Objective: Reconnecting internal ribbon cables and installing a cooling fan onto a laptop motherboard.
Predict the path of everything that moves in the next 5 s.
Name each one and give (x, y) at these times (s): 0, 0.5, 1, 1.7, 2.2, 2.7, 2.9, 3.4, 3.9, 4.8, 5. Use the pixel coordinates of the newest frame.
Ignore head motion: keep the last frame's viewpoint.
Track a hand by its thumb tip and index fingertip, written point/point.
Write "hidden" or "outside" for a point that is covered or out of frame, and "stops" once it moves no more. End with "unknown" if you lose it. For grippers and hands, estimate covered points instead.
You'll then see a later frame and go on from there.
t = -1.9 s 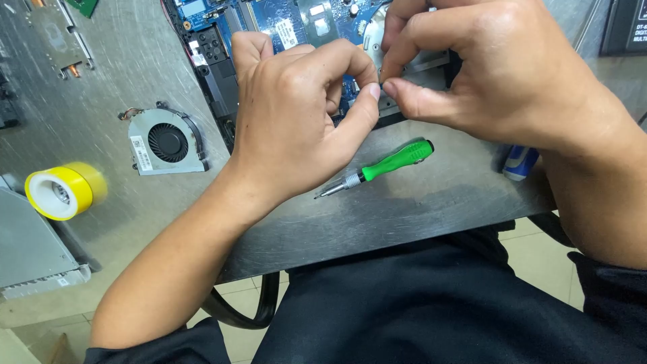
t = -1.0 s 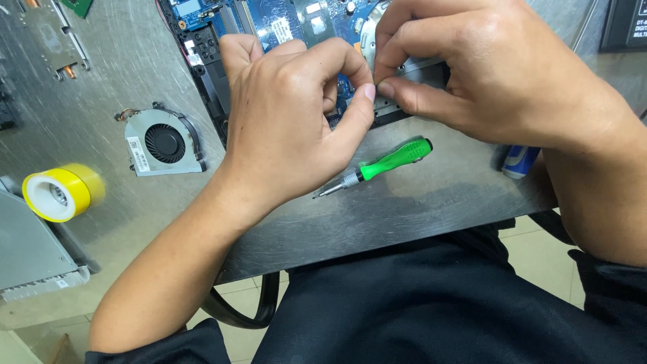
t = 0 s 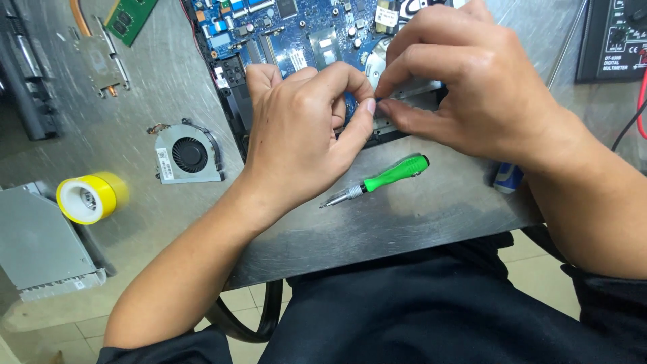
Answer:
white flat ribbon cable with blue tip: (406, 91) (410, 90) (390, 102) (393, 111) (398, 101) (408, 96) (406, 97) (383, 101) (380, 99) (373, 105) (374, 105)
left hand: (369, 105)/(361, 111) (368, 102)/(368, 103) (385, 89)/(375, 86) (394, 104)/(385, 105) (393, 98)/(393, 103) (384, 84)/(388, 98) (383, 83)/(384, 100) (373, 107)/(368, 109) (360, 99)/(359, 93) (361, 103)/(360, 110) (363, 103)/(359, 109)
right hand: (380, 95)/(383, 92) (390, 81)/(392, 87) (392, 89)/(399, 89) (406, 114)/(401, 107) (404, 97)/(411, 94) (407, 105)/(409, 80) (410, 95)/(414, 77) (385, 91)/(394, 91) (385, 93)/(394, 91) (377, 100)/(389, 99) (375, 101)/(387, 100)

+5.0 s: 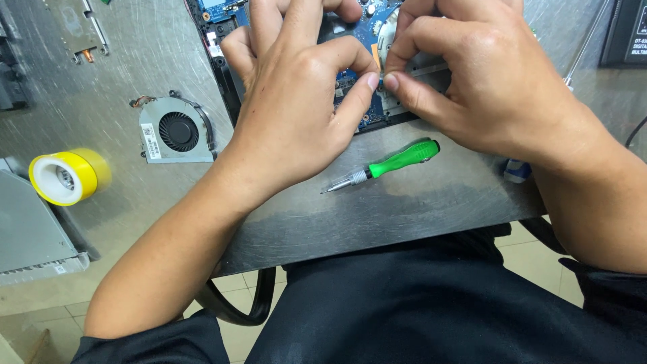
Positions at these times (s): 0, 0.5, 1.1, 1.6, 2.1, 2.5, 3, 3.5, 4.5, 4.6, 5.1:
white flat ribbon cable with blue tip: (386, 81) (416, 71) (422, 70) (421, 71) (422, 71) (425, 71) (426, 72) (424, 69) (383, 75) stops
left hand: (375, 77)/(370, 85) (377, 76)/(370, 88) (374, 65)/(366, 71) (378, 79)/(370, 89) (378, 78)/(371, 90) (380, 81)/(371, 95) (382, 83)/(373, 94) (381, 81)/(374, 84) (358, 86)/(377, 76) (360, 87)/(376, 77) (355, 91)/(338, 64)
right hand: (386, 77)/(401, 76) (387, 72)/(394, 70) (393, 76)/(401, 73) (395, 75)/(401, 74) (389, 73)/(403, 74) (394, 76)/(405, 77) (393, 78)/(401, 79) (395, 71)/(402, 70) (391, 71)/(397, 67) (387, 69)/(398, 65) (383, 70)/(391, 63)

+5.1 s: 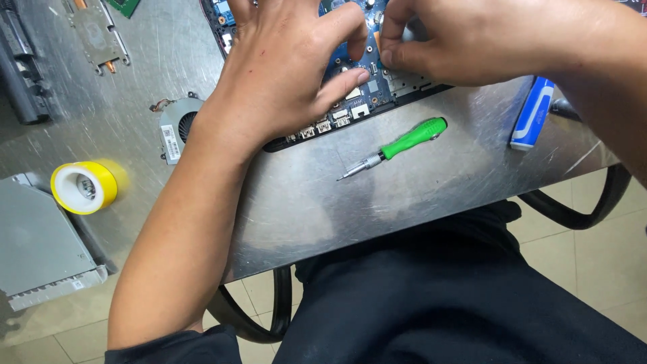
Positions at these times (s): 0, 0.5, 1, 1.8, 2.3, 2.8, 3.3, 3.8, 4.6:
white flat ribbon cable with blue tip: (385, 64) (386, 66) (383, 66) (414, 47) (397, 49) (408, 51) (407, 55) (402, 53) (388, 40)
left hand: (364, 74)/(348, 47) (364, 73)/(343, 55) (367, 67)/(358, 49) (377, 60)/(367, 41) (379, 45)/(371, 37) (379, 41)/(372, 39) (383, 46)/(373, 44) (381, 55)/(368, 49) (387, 49)/(370, 35)
right hand: (387, 57)/(392, 52) (390, 59)/(400, 53) (389, 60)/(399, 58) (408, 48)/(411, 35) (391, 65)/(404, 61) (405, 82)/(415, 83) (412, 90)/(417, 89) (409, 33)/(402, 32) (391, 40)/outside

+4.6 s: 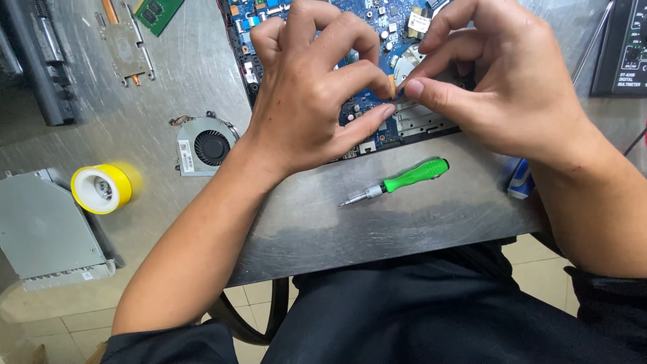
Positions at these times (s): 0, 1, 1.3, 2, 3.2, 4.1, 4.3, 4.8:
white flat ribbon cable with blue tip: (400, 94) (412, 92) (415, 96) (432, 98) stops
left hand: (398, 102)/(383, 92) (404, 84)/(399, 86) (409, 88)/(403, 84) (395, 99)/(380, 86) (401, 74)/(367, 96) (393, 89)/(377, 88) (390, 85)/(379, 85) (391, 84)/(368, 95)
right hand: (403, 92)/(433, 47) (412, 84)/(447, 42) (413, 95)/(441, 48) (410, 102)/(426, 48) (403, 106)/(405, 63) (405, 81)/(408, 70) (414, 83)/(410, 66) (411, 87)/(408, 73)

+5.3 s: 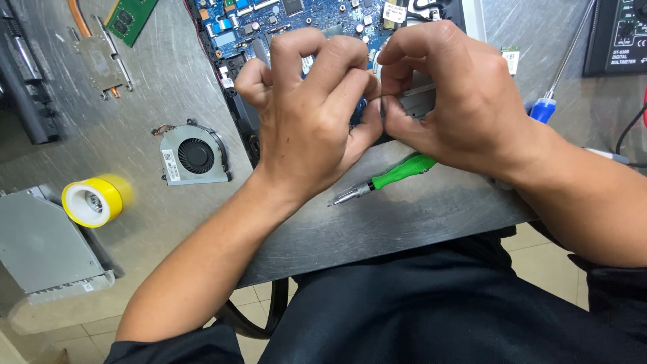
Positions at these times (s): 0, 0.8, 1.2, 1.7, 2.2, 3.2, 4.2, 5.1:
white flat ribbon cable with blue tip: (412, 91) (416, 91) (410, 93) (415, 88) (389, 95) (372, 105) stops
left hand: (370, 92)/(359, 96) (365, 89)/(360, 87) (363, 74)/(349, 101) (372, 73)/(369, 79) (364, 73)/(352, 77) (348, 98)/(344, 93) stops
right hand: (391, 89)/(395, 58) (396, 91)/(416, 47) (393, 93)/(392, 77) (390, 90)/(394, 85) (389, 75)/(396, 89) (381, 107)/(379, 102) (384, 121)/(372, 105) (370, 95)/(380, 104)

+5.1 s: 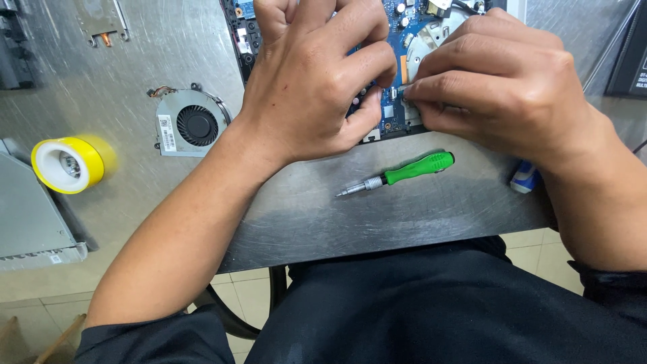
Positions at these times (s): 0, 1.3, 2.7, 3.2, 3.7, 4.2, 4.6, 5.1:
white flat ribbon cable with blue tip: (404, 90) (403, 90) (402, 92) (415, 93) (416, 92) (418, 90) stops
right hand: (404, 82)/(412, 93) (407, 91)/(405, 93) (400, 79)/(410, 83) (400, 78)/(411, 84) (402, 76)/(412, 81) (398, 88)/(408, 78) (407, 83)/(411, 80) (407, 82)/(410, 85)

